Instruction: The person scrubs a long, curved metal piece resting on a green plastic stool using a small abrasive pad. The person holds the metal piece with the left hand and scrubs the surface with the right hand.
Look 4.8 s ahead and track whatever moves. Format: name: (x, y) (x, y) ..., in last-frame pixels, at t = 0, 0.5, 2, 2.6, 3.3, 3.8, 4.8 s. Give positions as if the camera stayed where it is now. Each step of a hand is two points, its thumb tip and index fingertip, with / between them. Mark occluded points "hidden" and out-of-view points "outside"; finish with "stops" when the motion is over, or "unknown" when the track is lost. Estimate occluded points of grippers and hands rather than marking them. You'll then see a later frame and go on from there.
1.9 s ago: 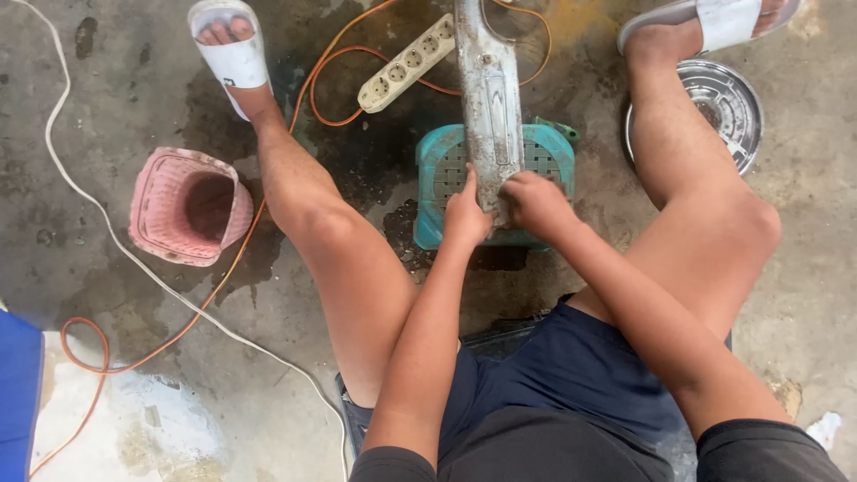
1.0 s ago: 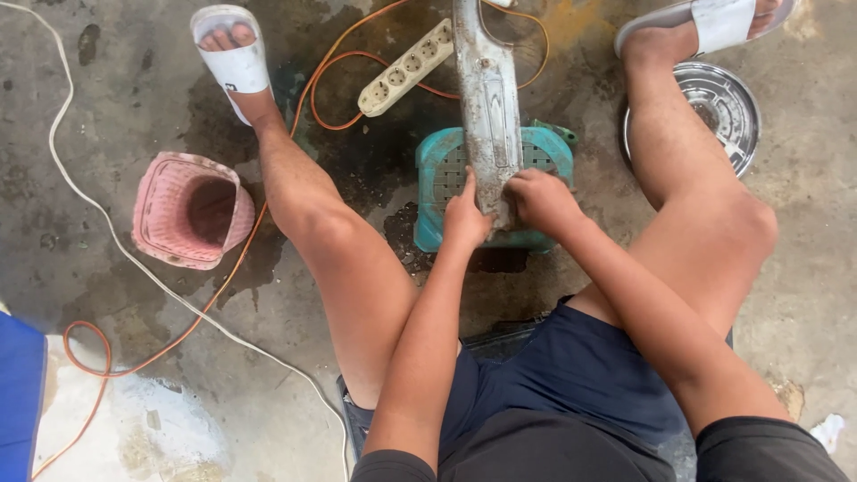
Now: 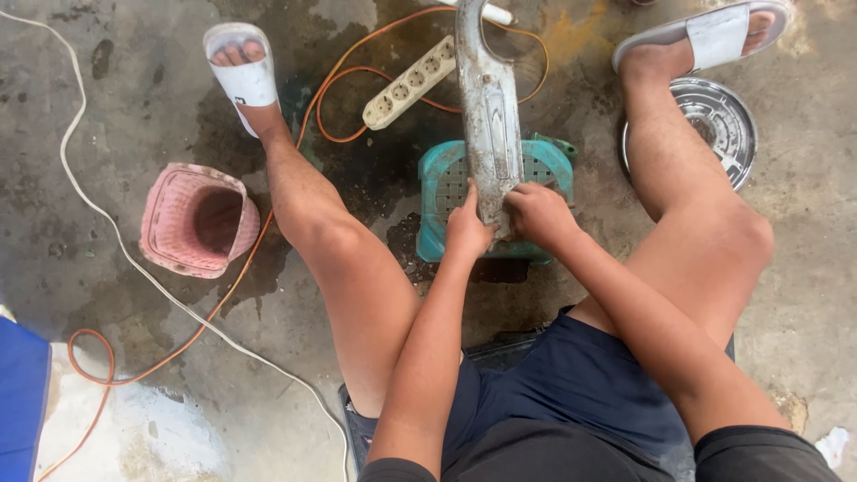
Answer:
long curved metal piece: (491, 120) (497, 117) (491, 123) (483, 110) (488, 113) (477, 110) (477, 70)
small brown abrasive pad: (512, 214) (513, 218) (503, 224) (496, 210) hidden hidden (498, 181)
left hand: (495, 224)/(468, 181) (500, 224)/(471, 181) (496, 221)/(467, 177) (489, 216)/(458, 172) (495, 221)/(464, 179) (470, 217)/(446, 173) (487, 177)/(470, 107)
right hand: (513, 203)/(511, 204) (516, 209)/(509, 210) (505, 213)/(504, 218) (497, 207)/(498, 205) (500, 194)/(503, 193) (496, 202)/(496, 198) (500, 180)/(493, 171)

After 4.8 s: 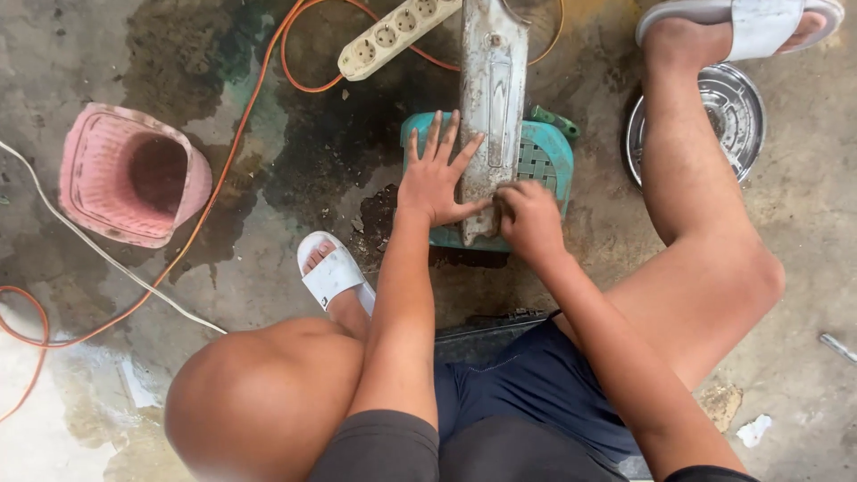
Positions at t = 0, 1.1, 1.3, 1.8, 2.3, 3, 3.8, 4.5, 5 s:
long curved metal piece: (493, 96) (498, 142) stops
small brown abrasive pad: (501, 208) (491, 241) (493, 241) (485, 246) (488, 244) (490, 241) (488, 241) stops
left hand: (491, 202)/(482, 132) (476, 214)/(481, 181) stops
right hand: (503, 207)/(497, 197) (493, 240)/(487, 236) (496, 237)/(489, 233) (487, 245)/(482, 244) (492, 244)/(485, 238) (495, 241)/(487, 237) (493, 241)/(484, 235) stops

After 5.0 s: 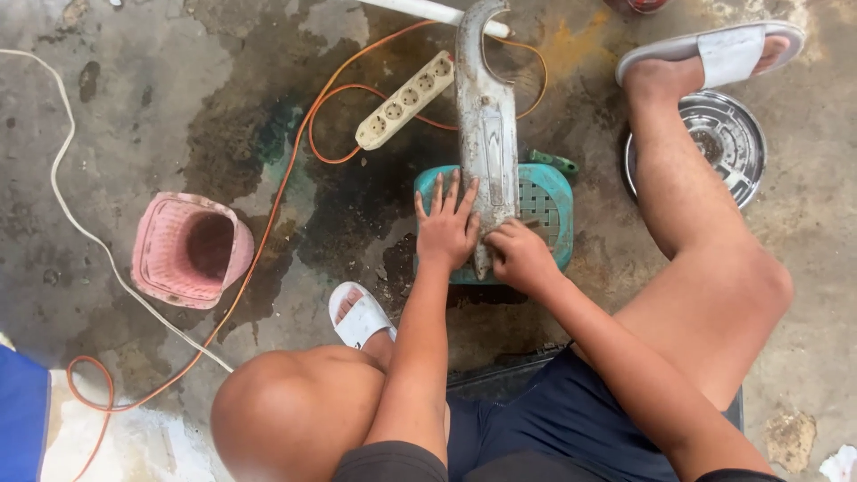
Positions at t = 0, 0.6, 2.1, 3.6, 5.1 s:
small brown abrasive pad: (493, 249) (505, 242) (495, 251) (504, 246) (507, 238)
right hand: (497, 245)/(490, 246) (512, 240)/(499, 236) (502, 250)/(494, 250) (508, 243)/(499, 241) (512, 237)/(505, 239)

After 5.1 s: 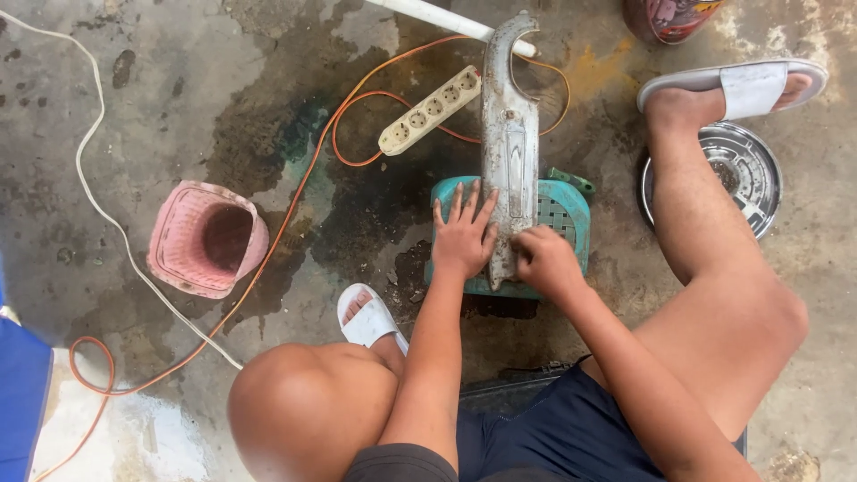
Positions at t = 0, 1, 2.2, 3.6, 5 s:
small brown abrasive pad: (518, 250) (519, 249) (509, 259) (516, 251) (537, 252)
right hand: (523, 249)/(516, 251) (522, 251)/(518, 251) (511, 261)/(509, 261) (520, 249)/(517, 249) (515, 268)/(506, 242)

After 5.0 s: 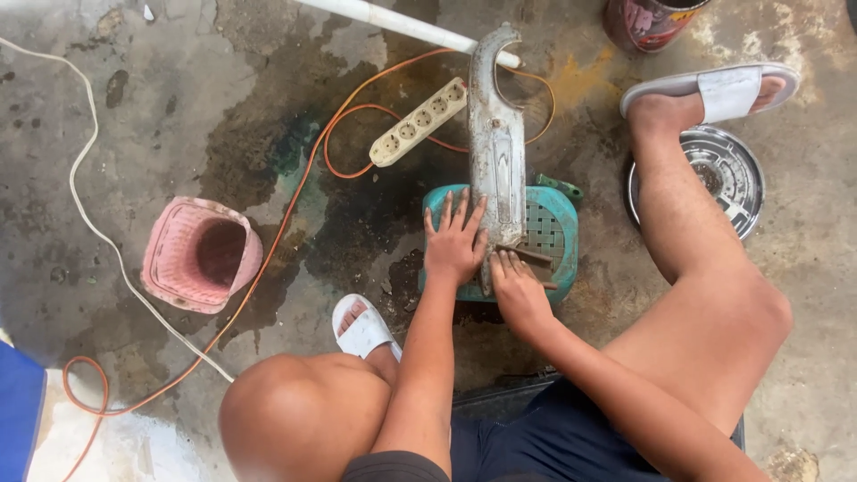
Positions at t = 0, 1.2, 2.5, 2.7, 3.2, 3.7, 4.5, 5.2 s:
long curved metal piece: (497, 159) (502, 160) (497, 159) (497, 161) (498, 158) (496, 159) (480, 159) (443, 215)
small brown abrasive pad: (525, 260) (518, 253) (509, 260) (509, 261) (509, 257) (507, 260) (496, 252) (491, 241)
left hand: (485, 231)/(485, 198) (487, 231)/(488, 199) (486, 232)/(486, 202) (486, 233)/(486, 203) (487, 233)/(487, 202) (486, 233)/(486, 202) (480, 225)/(475, 195) (176, 325)/(253, 226)
right hand: (504, 276)/(494, 251) (520, 257)/(513, 245) (512, 257)/(505, 255) (512, 258)/(503, 258) (511, 252)/(511, 254) (510, 256)/(506, 254) (501, 252)/(494, 251) (493, 247)/(492, 244)

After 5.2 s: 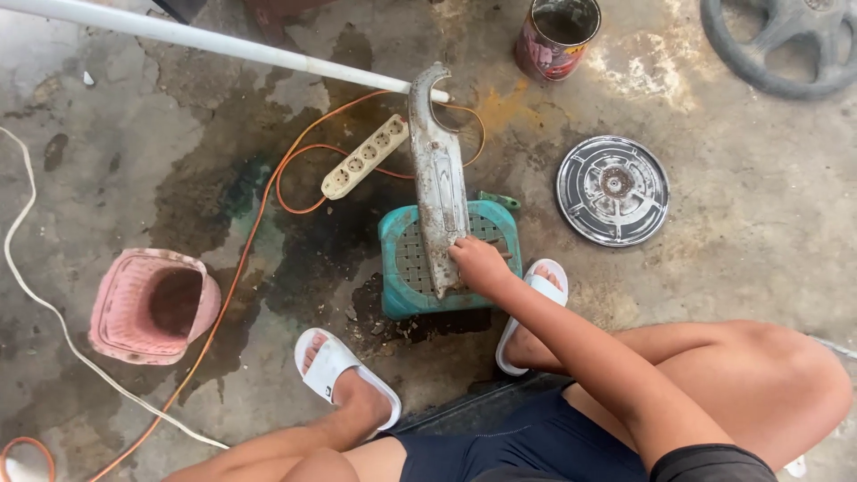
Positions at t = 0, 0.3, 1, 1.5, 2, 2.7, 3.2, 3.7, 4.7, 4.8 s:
long curved metal piece: (439, 182) (439, 182) (439, 182) (439, 182) (437, 173) (439, 147) (436, 149) (431, 159) stops
small brown abrasive pad: (457, 254) (456, 252) (459, 252) (459, 253) (459, 255) (459, 216) (448, 215) (443, 231) stops
left hand: (231, 261)/(290, 183) (215, 250)/(265, 186) (230, 230)/(250, 198) (254, 227)/(256, 204) (432, 213)/(423, 194) (434, 204)/(427, 184) (430, 205)/(424, 185) (426, 217)/(419, 198) stops
right hand: (459, 260)/(458, 257) (457, 252)/(456, 255) (458, 253)/(458, 255) (459, 254)/(458, 255) (461, 256)/(453, 254) (462, 219)/(458, 219) (457, 221)/(449, 220) (462, 241)/(446, 237) stops

